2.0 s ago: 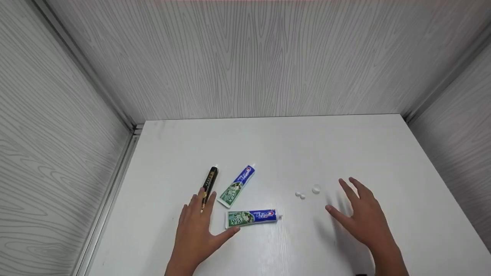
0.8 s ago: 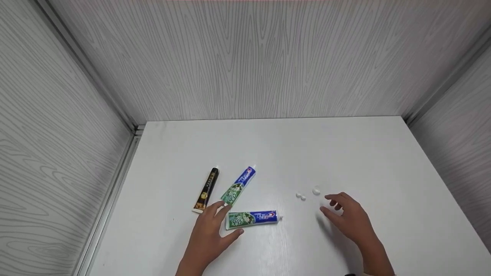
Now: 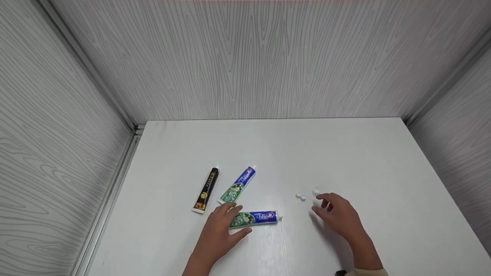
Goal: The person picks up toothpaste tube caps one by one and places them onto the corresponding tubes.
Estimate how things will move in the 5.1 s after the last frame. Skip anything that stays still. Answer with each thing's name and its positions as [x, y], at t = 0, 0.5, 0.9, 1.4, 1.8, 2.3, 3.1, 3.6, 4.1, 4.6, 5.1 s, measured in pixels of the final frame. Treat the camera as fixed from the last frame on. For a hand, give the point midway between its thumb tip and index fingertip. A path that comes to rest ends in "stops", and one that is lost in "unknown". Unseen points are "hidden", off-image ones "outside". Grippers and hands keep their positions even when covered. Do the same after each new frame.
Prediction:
blue and green toothpaste tube: [252, 219] [252, 219] [252, 219] [252, 219] [253, 218] [253, 218] [253, 219] [255, 220] [257, 220] [261, 220] [262, 220]
small white toothpaste cap: [303, 198] [303, 198] [303, 198] [303, 198] [303, 199] [302, 199] [303, 200] [305, 203] [302, 206] [299, 208] [298, 212]
left hand: [244, 215] [250, 215] [255, 215] [257, 213] [258, 213] [257, 214] [260, 214] [263, 217] [265, 215] [268, 214] [271, 214]
right hand: [311, 200] [306, 198] [304, 196] [300, 196] [299, 198] [298, 199] [299, 200] [300, 201] [297, 204] [294, 205] [295, 211]

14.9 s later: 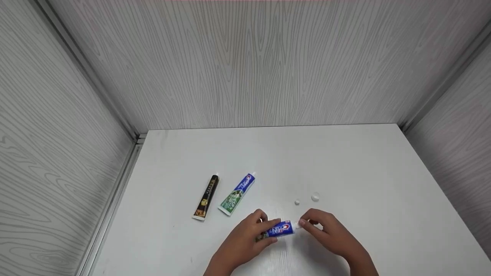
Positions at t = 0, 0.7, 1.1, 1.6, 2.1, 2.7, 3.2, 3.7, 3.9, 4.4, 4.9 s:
small white toothpaste cap: [298, 225] [297, 226] [296, 225] [296, 225] [297, 225] [297, 227] [297, 227] [296, 226] [296, 226] [292, 225] [288, 228]
left hand: [277, 226] [276, 225] [275, 225] [275, 225] [276, 226] [276, 227] [276, 227] [276, 227] [275, 227] [270, 224] [267, 225]

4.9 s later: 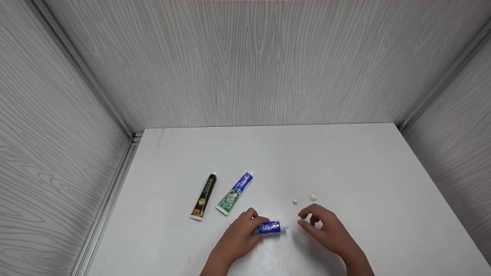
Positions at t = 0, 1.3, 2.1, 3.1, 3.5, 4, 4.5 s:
left hand: [265, 225] [260, 213] [245, 184] [241, 180] [243, 183] [246, 187] [249, 189]
right hand: [295, 216] [298, 204] [294, 201] [291, 200] [291, 202] stops

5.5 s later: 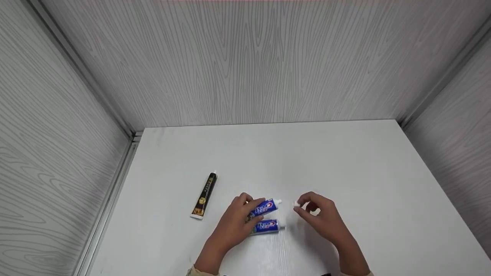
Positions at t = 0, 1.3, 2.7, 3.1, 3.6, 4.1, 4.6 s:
blue and green toothpaste tube: [252, 212] [256, 217] [259, 219] stops
small white toothpaste cap: [297, 204] [288, 209] [292, 212] stops
left hand: [262, 204] [265, 210] [270, 213] stops

